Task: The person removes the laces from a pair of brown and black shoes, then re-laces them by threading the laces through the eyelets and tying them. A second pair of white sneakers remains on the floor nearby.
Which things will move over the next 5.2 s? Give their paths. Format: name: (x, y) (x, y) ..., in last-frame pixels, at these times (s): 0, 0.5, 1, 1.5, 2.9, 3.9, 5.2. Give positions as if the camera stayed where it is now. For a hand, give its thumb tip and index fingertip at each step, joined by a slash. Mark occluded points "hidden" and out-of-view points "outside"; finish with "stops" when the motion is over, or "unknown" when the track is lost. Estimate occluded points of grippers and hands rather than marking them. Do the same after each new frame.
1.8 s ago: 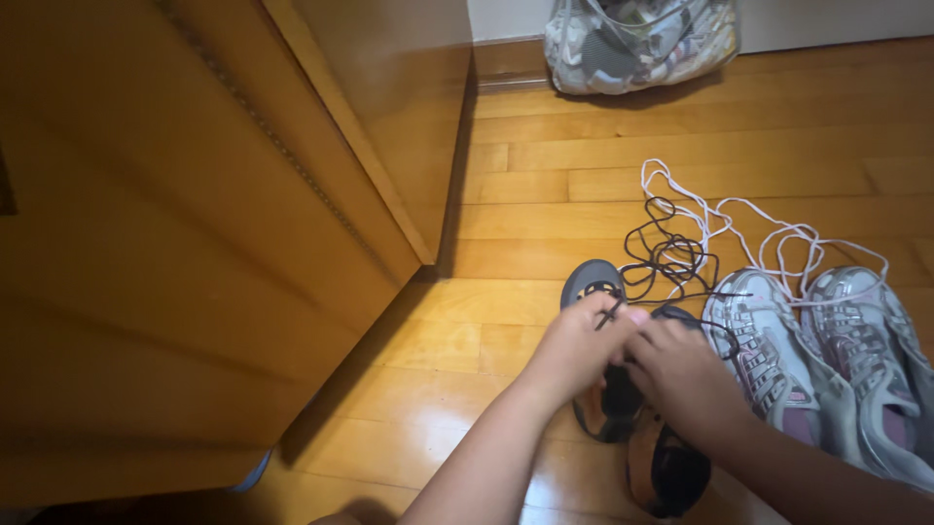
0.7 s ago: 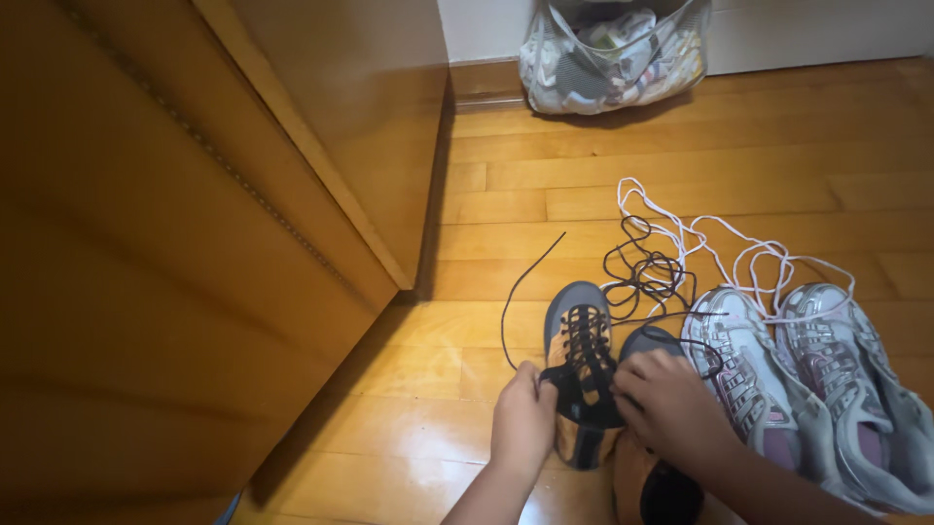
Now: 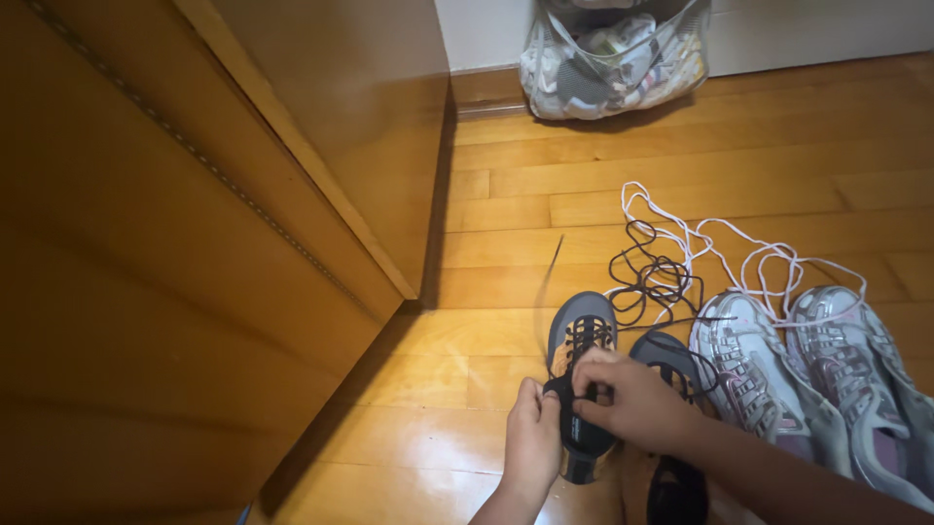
left hand: (551, 390)/(548, 405) (549, 385)/(550, 399) (571, 387)/(560, 393) (605, 379)/(601, 377) (659, 379)/(597, 397) (666, 401)/(700, 373) (585, 388)/(571, 380)
right hand: (573, 410)/(581, 398) (614, 360)/(605, 373) (650, 298)/(632, 291) (612, 403)/(629, 403) (635, 388)/(635, 391) (622, 391)/(621, 374) (653, 334)/(638, 349)

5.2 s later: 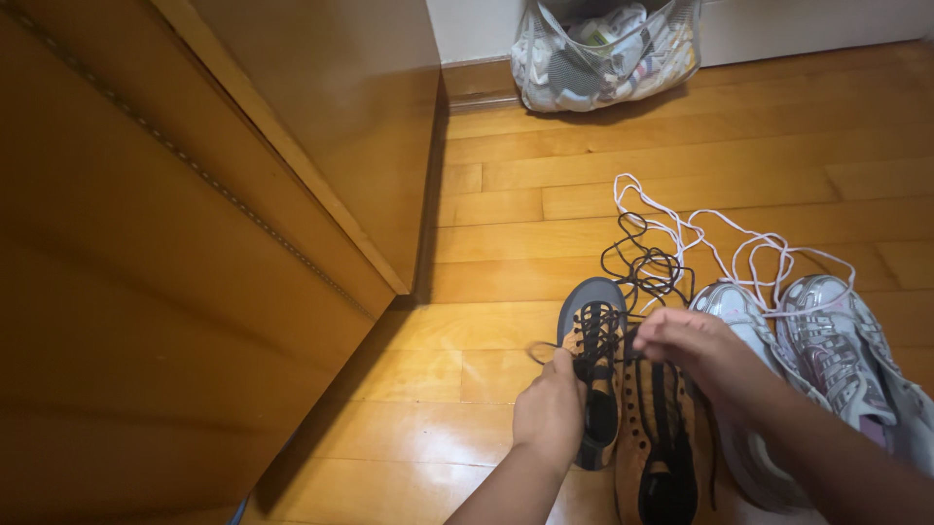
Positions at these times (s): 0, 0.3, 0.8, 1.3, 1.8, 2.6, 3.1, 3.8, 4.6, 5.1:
left hand: (579, 382)/(565, 374) (577, 381)/(564, 374) (579, 382)/(566, 370) (582, 374)/(583, 351) (576, 370)/(586, 353) (604, 356)/(601, 359) (611, 359)/(603, 371) (616, 383)/(624, 389) (585, 366)/(589, 349) (611, 413)/(604, 372)
right hand: (646, 327)/(631, 342) (674, 303)/(641, 311) (786, 275)/(752, 304) (600, 374)/(604, 357) (606, 381)/(616, 363) (609, 377)/(621, 363) (611, 375)/(618, 359) (618, 383)/(613, 365) (615, 356)/(614, 341) (612, 349)/(618, 343)

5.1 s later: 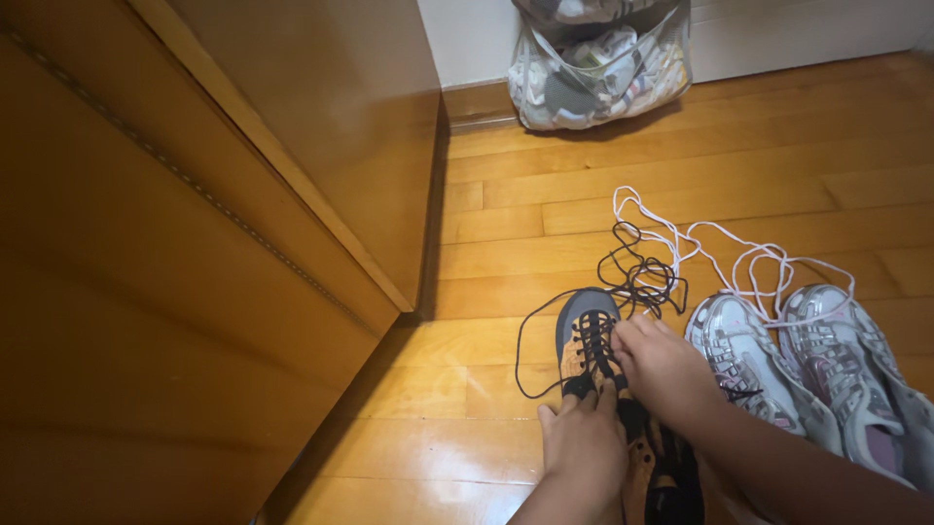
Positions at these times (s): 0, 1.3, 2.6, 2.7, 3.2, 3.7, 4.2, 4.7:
left hand: (614, 422)/(606, 380) (614, 419)/(609, 381) (571, 385)/(559, 376) stops
right hand: (613, 356)/(619, 350) (643, 274)/(628, 307) (595, 377)/(592, 365) (592, 387)/(588, 362) (586, 386)/(596, 374) (633, 345)/(630, 365) (697, 304)/(674, 335) (716, 308)/(701, 336)

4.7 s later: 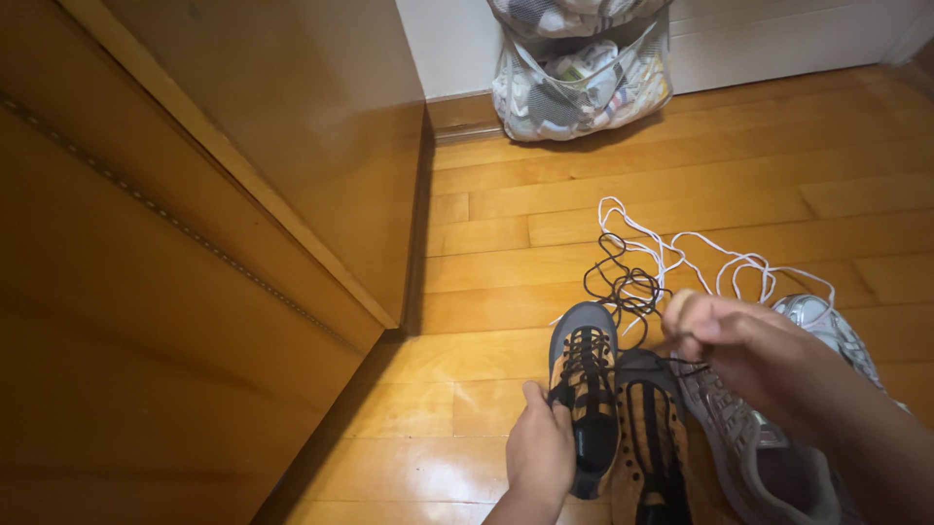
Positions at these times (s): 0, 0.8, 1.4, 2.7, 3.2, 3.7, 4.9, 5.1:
left hand: (560, 403)/(546, 399) (564, 398)/(551, 384) (565, 371)/(563, 372) (527, 358)/(532, 359) (546, 355)/(555, 359) (556, 353)/(562, 367) (562, 394)/(555, 393) (577, 379)/(567, 381)
right hand: (695, 327)/(682, 355) (632, 406)/(646, 418) (609, 361)/(617, 362) (632, 367)/(620, 364) (631, 360)/(632, 367) (643, 346)/(637, 356) (689, 304)/(679, 321) (688, 294)/(672, 308)

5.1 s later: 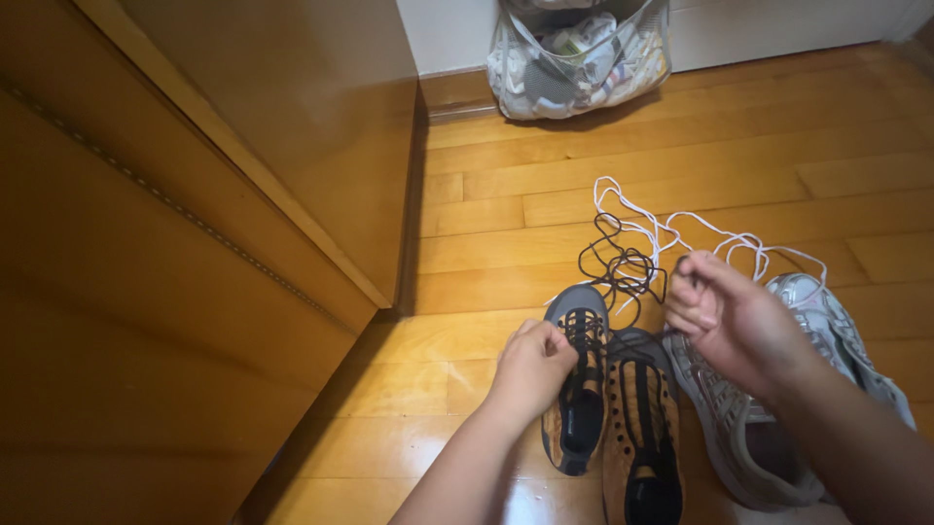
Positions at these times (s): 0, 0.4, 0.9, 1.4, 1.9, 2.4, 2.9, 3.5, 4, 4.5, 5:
left hand: (571, 353)/(561, 355) (535, 290)/(545, 293) (464, 283)/(474, 286) (569, 355)/(571, 345) (547, 354)/(532, 323) (602, 405)/(594, 364) (575, 409)/(585, 381) (589, 372)/(568, 398) (653, 435)/(587, 412) (665, 451)/(583, 414) (672, 443)/(595, 376)
right hand: (684, 268)/(668, 282) (627, 367)/(637, 357) (717, 274)/(705, 278) (627, 352)/(642, 333) (604, 358)/(620, 342) (638, 308)/(643, 298) (594, 344)/(600, 337) (592, 350)/(602, 347) (606, 342)/(610, 346) (631, 331)/(629, 348) (646, 298)/(641, 308)

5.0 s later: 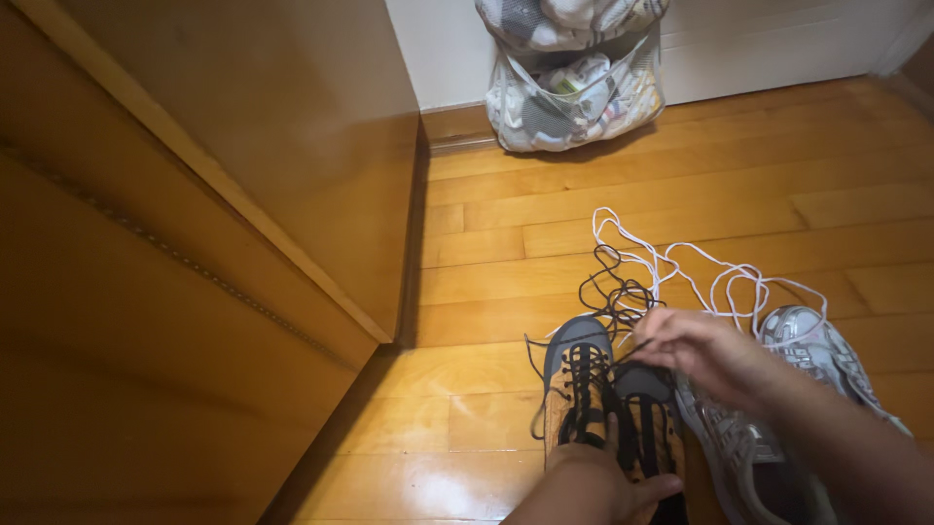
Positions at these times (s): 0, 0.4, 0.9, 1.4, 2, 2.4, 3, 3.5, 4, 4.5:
left hand: (678, 488)/(597, 414) (687, 493)/(606, 419) (691, 489)/(602, 489) (690, 484)/(598, 422) (629, 446)/(605, 444) (565, 395)/(560, 384) (554, 393)/(547, 392) (564, 388)/(557, 371) (546, 368)/(545, 364) (565, 381)/(567, 377)
right hand: (645, 339)/(641, 349) (648, 348)/(638, 364) (637, 381)/(651, 369) (612, 384)/(625, 385) (616, 359)/(619, 364) (604, 379)/(612, 376) (730, 265)/(739, 292) (711, 275)/(700, 281) (615, 400)/(636, 405) (618, 403)/(636, 408)

